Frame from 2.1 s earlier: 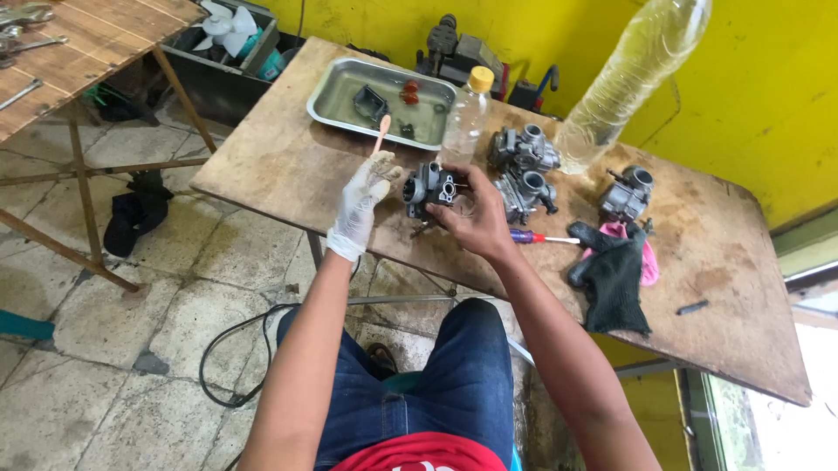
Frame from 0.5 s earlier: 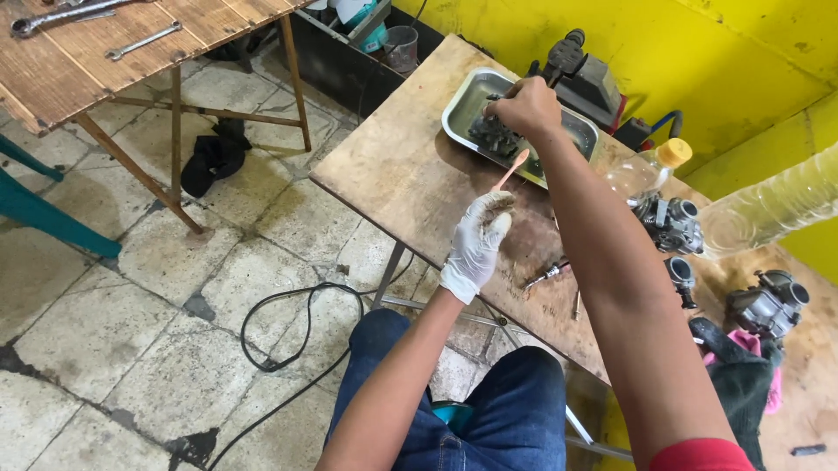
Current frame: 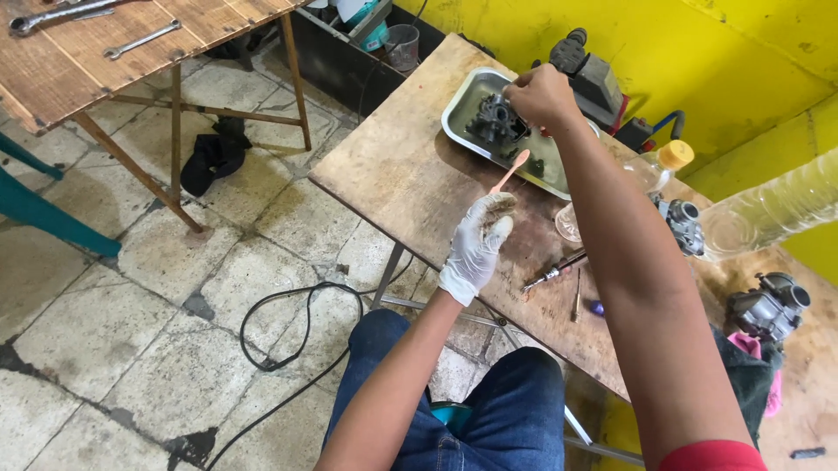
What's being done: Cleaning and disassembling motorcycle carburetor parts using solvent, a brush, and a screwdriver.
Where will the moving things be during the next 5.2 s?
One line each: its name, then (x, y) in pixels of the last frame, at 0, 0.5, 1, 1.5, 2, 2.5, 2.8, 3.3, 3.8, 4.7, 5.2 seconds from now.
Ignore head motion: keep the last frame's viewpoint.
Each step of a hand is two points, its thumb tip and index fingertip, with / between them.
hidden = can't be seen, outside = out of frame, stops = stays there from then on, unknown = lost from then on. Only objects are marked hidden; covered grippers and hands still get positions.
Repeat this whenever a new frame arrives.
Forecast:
small clear bottle with yellow cap: (644, 174) (644, 174) (644, 174) (644, 174) (644, 174) (644, 174) (644, 174) (673, 155) outside (770, 291) (770, 291)
dark carburetor float bowl: hidden (519, 122) (521, 122) (522, 127) (521, 139) (519, 153) stops
left hand: (510, 219)/(510, 196) (510, 219)/(510, 197) (511, 219)/(512, 197) (511, 219)/(512, 196) (509, 217)/(507, 196) (505, 208)/(504, 192) (501, 212)/(502, 197) stops
right hand: (508, 88)/(508, 98) (542, 120)/(533, 129) (540, 128)/(544, 120) (540, 134)/(544, 128) (542, 133)/(544, 129) (535, 180)/(543, 178) (608, 192)/(683, 138) (653, 144)/(704, 121) outside (809, 303)/outside (539, 210)/(545, 182)

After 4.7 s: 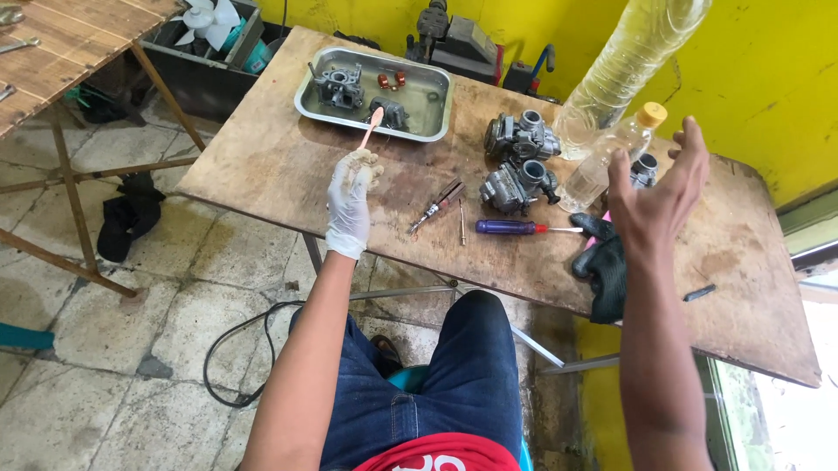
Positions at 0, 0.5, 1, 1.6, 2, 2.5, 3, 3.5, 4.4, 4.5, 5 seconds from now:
grey open carburetor body: (339, 86) (339, 86) (352, 87) (358, 111) stops
pink toothbrush: (368, 133) (368, 135) (355, 139) (359, 154) (361, 167) (389, 124) (408, 123) (393, 119) (397, 114) (407, 109) (409, 102)
rectangular metal tray: (375, 94) (376, 93) (388, 104) (395, 132) stops
dark carburetor float bowl: (389, 114) (389, 114) (389, 125) (399, 152) (406, 158) stops
left hand: (369, 166)/(367, 152) (366, 168)/(362, 154) (367, 174)/(348, 153) (361, 175)/(350, 151) (360, 175)/(364, 163) (385, 140)/(383, 126) (394, 117)/(399, 108) (348, 132)/(355, 122) (357, 150)/(353, 137) (369, 150)/(363, 132) (389, 140)/(386, 126)
right hand: (628, 154)/(691, 118) (421, 160)/(417, 132) (412, 170)/(404, 160) (429, 204)/(414, 189) (433, 215)/(419, 196) (407, 183)/(400, 167) (425, 164)/(423, 151) (402, 161)/(408, 140) (402, 141)/(399, 133) (407, 140)/(404, 130) (401, 137)/(395, 126)

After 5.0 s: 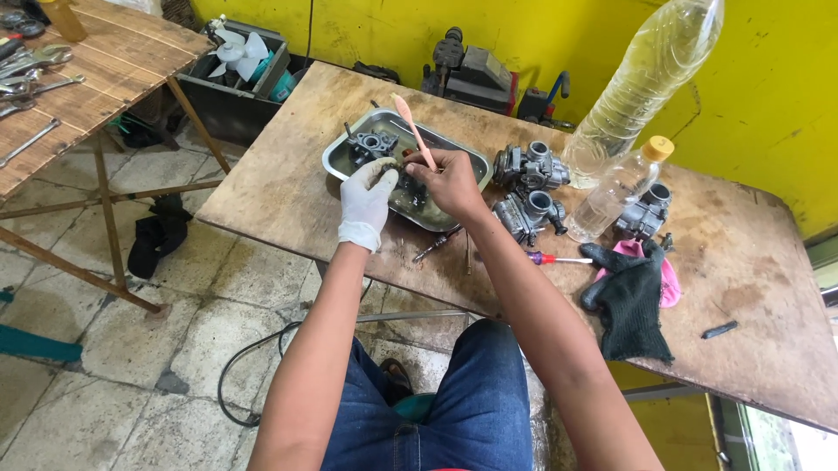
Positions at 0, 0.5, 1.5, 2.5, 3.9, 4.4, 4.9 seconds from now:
pink toothbrush: (418, 136) (420, 129) (399, 138) (404, 140) (440, 128) (448, 138) (453, 183)
left hand: (399, 170)/(396, 157) (400, 166)/(395, 159) (407, 183)/(399, 164) (412, 188)/(402, 167) (371, 149)/(402, 160) (407, 177)/(406, 169) (395, 177)/(393, 171)
right hand: (410, 169)/(404, 159) (405, 175)/(404, 149) (403, 179)/(400, 181) (407, 181)/(406, 177) (425, 168)/(418, 164) (429, 172)/(427, 172) (474, 207)/(471, 205)

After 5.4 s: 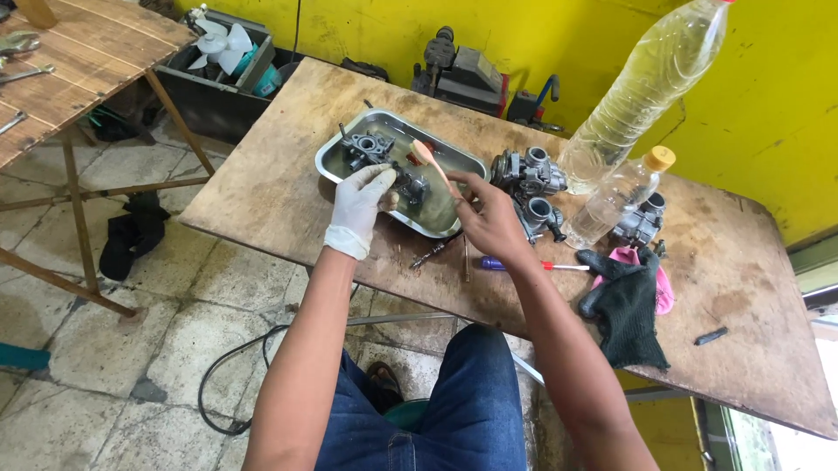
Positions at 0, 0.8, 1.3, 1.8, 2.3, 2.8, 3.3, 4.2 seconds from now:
pink toothbrush: (439, 171) (465, 151) (443, 171) (439, 173) (437, 175) (434, 174) (432, 174) (446, 159)
small dark metal carburetor fitting: (395, 171) (428, 158) (437, 159) (432, 161) (432, 160) (431, 161) (432, 165) (432, 174)
left hand: (397, 171)/(393, 165) (425, 152)/(427, 149) (434, 156)/(435, 156) (425, 151)/(428, 155) (428, 151)/(430, 154) (434, 159)/(427, 158) (436, 167)/(430, 164) (433, 159)/(429, 163)
right hand: (462, 200)/(443, 171) (475, 171)/(468, 153) (468, 196)/(450, 175) (464, 198)/(445, 176) (460, 200)/(442, 179) (454, 198)/(438, 178) (454, 197)/(436, 175) (466, 187)/(452, 161)

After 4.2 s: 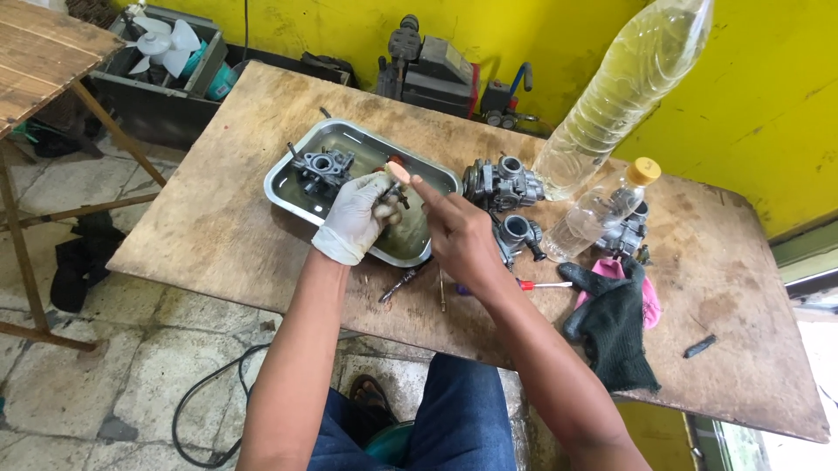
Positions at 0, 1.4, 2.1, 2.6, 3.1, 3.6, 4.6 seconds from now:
pink toothbrush: (409, 182) (408, 176) (407, 182) (407, 180) (423, 190) (426, 203) (427, 185)
small dark metal carburetor fitting: (397, 194) (388, 171) (387, 173) (390, 174) (401, 182) (400, 177) (412, 193)
left hand: (397, 177)/(392, 182) (382, 165)/(384, 158) (378, 166)/(380, 161) (384, 168)/(385, 161) (397, 174)/(398, 171) (397, 171)/(399, 170) (416, 181)/(415, 181)
right hand: (434, 211)/(415, 184) (418, 219)/(411, 170) (420, 227)/(414, 184) (418, 226)/(412, 183) (428, 239)/(425, 196) (430, 249)/(430, 206) (433, 231)/(429, 189)

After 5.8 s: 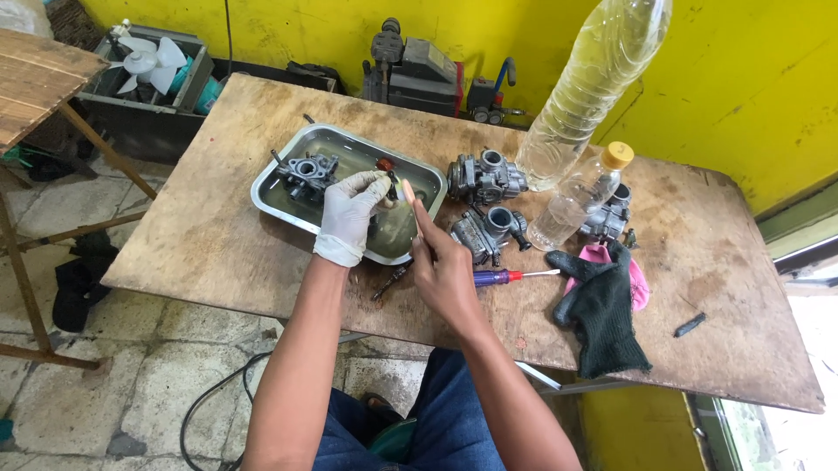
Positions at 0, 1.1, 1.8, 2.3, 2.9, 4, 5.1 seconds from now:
pink toothbrush: (412, 200) (415, 174) (417, 180) (419, 174) (412, 182) (404, 196) (417, 173)
small dark metal carburetor fitting: (392, 187) (396, 183) (395, 192) (394, 187) (384, 186) (369, 169) (390, 190)
left hand: (390, 177)/(390, 179) (387, 179)/(390, 173) (391, 184)/(393, 177) (390, 185)/(390, 175) (383, 178)/(386, 166) (362, 170)/(364, 160) (386, 184)/(396, 168)
right hand: (418, 246)/(414, 201) (401, 205)/(404, 193) (403, 205)/(405, 192) (406, 200)/(403, 188) (400, 210)/(399, 190) (412, 228)/(403, 204) (409, 193)/(406, 194)

